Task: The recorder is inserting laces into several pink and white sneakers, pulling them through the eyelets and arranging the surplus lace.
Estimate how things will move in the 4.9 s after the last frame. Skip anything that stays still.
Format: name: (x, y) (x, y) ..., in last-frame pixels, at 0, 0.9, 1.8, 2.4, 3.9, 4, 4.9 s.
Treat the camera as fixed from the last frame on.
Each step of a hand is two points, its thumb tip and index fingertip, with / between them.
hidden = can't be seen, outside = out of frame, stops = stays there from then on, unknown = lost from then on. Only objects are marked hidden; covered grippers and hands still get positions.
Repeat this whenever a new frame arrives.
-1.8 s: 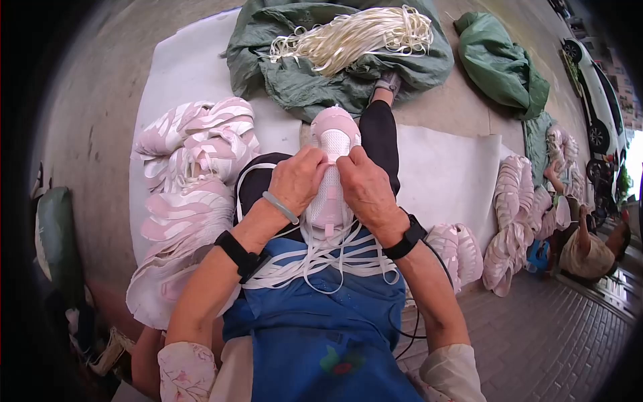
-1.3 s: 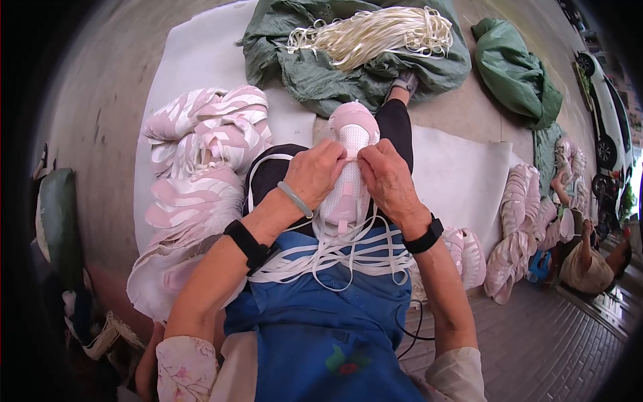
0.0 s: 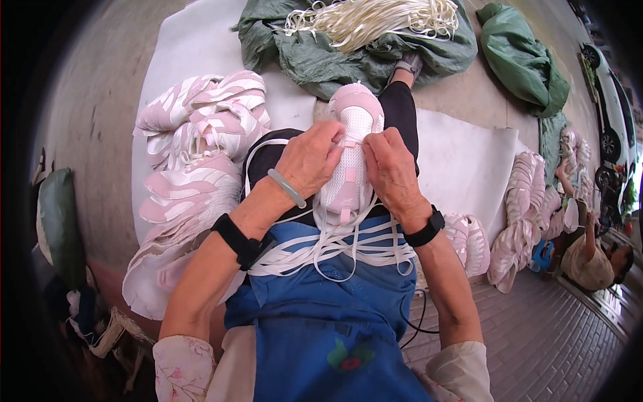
flat white shoelace: (351, 143) (359, 156) (353, 159) (357, 157) (353, 156) (355, 159) (361, 161)
left hand: (341, 145)/(338, 137) (342, 163)/(345, 154) (340, 164)/(340, 156) (346, 161)/(346, 154) (340, 162)/(342, 152) (341, 163)/(342, 154) (346, 162)/(343, 154)
right hand: (368, 150)/(370, 146) (373, 164)/(373, 157) (368, 177)/(369, 171) (374, 174)/(374, 166) (366, 168)/(366, 155) (367, 169)/(369, 156) (371, 174)/(379, 158)

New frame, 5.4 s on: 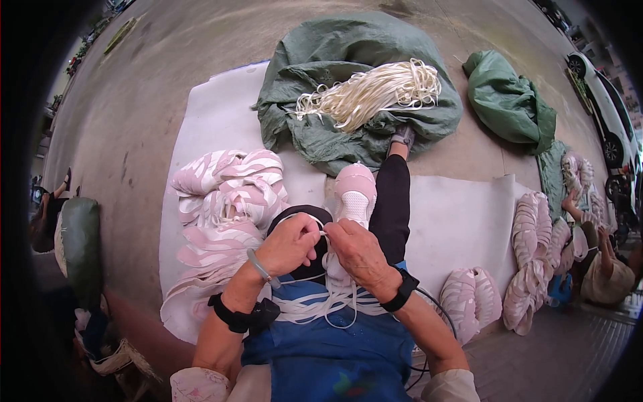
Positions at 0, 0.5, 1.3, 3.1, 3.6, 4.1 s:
pink and white sneaker: (352, 219) (349, 223) (352, 224) (356, 244) (358, 239) (348, 227)
flat white shoelace: (327, 231) (347, 227) (322, 222) (359, 251) (369, 247) (353, 218)
left hand: (318, 234)/(314, 239) (329, 234)/(334, 246) (237, 213)/(253, 223) (127, 242)/(132, 248) (137, 274)/(146, 258) (333, 270)/(340, 252)
right hand: (333, 239)/(328, 228) (286, 336)/(275, 327) (329, 254)/(329, 247) (607, 302)/(611, 298) (509, 249)/(505, 243) (358, 267)/(366, 260)

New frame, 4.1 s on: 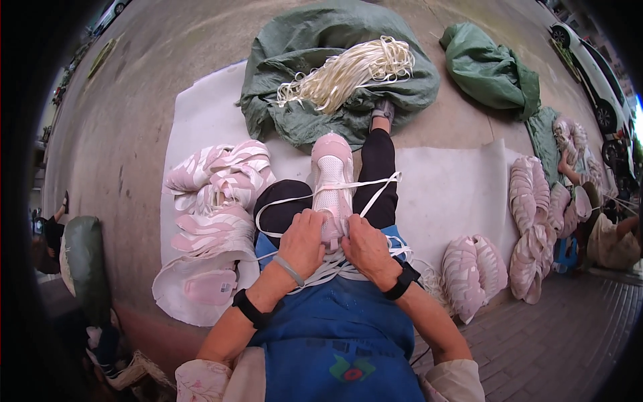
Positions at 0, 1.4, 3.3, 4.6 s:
left hand: (320, 240)/(324, 219) (331, 239)/(335, 235) unknown
right hand: (346, 237)/(353, 228) (356, 212)/(356, 199) (636, 204)/outside (357, 172)/(357, 169)

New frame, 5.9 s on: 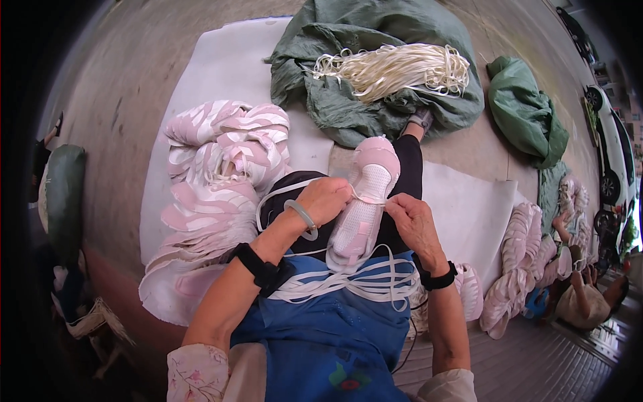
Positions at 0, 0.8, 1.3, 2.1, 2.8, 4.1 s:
left hand: (345, 194)/(343, 200) (350, 195)/(347, 198) (347, 195)/(344, 197) (357, 198)/(351, 194) (345, 212)/(348, 201) (372, 202)/(363, 196)
right hand: (390, 204)/(391, 208) (391, 203)/(390, 212) (391, 203)/(389, 212) (387, 208)/(387, 210) (374, 231)/(388, 207) (382, 224)/(390, 200)

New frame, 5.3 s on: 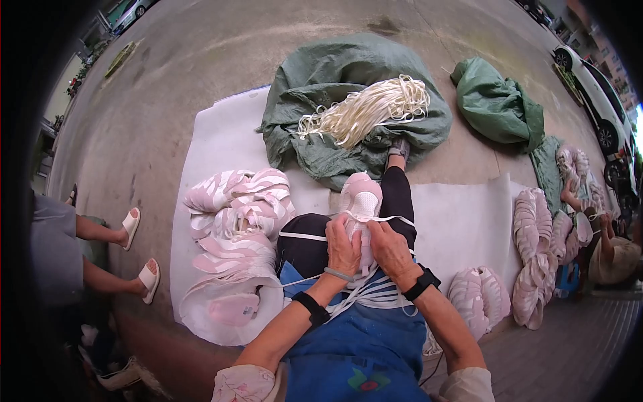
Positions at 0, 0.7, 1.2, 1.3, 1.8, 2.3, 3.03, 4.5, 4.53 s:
left hand: (357, 232)/(345, 216) (356, 233)/(342, 217) (347, 229)/(346, 214) (346, 230)/(347, 215) (346, 225)/(348, 216) (344, 227)/(344, 217) (339, 268)/(341, 248) (363, 250)/(355, 243) (352, 241)/(344, 236)
right hand: (374, 238)/(369, 226) (347, 253)/(348, 248) (354, 227)/(359, 228) (354, 226)/(360, 228) (351, 229)/(354, 227) (366, 300)/(372, 299) (394, 272)/(394, 285) (366, 295)/(373, 296) (363, 316)/(368, 314)

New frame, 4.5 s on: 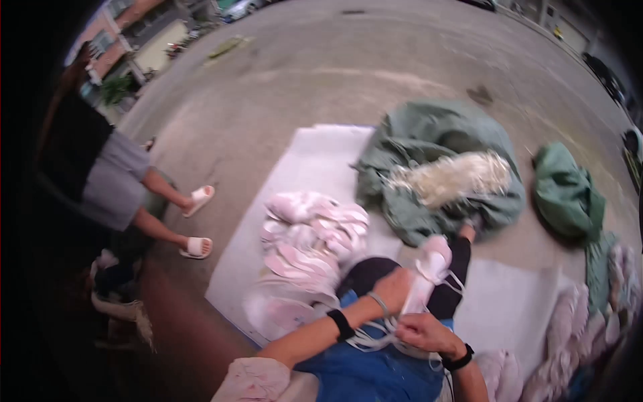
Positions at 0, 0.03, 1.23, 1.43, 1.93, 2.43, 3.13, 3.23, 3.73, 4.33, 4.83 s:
pink and white sneaker: (424, 279) (425, 283) (424, 286) (424, 285) (424, 285) (427, 285) (432, 283) (433, 282) (437, 282) (443, 283) (451, 297)
flat white shoelace: (428, 275) (431, 280) (438, 284) (436, 282) (435, 282) (435, 285) (432, 282) (432, 283) (433, 285) (435, 299) (446, 315)
left hand: (421, 305)/(416, 297) (415, 294)/(409, 288) (422, 271)/(424, 265) (409, 262)/(413, 257) (418, 269)/(416, 268) (412, 281)/(411, 279) (435, 265)/(417, 258) (436, 269)/(418, 260) (442, 271)/(423, 253) (443, 273)/(423, 251) (435, 248)/(420, 243)
right hand: (412, 341)/(417, 344) (404, 357)/(408, 357) (411, 354)/(413, 354) (411, 350)/(411, 350) (414, 350)/(416, 349) (441, 388)/(439, 390) (419, 292)/(429, 288) (418, 295)/(425, 291) (426, 301)/(433, 308) (372, 387)/(382, 383) (437, 380)/(439, 364)

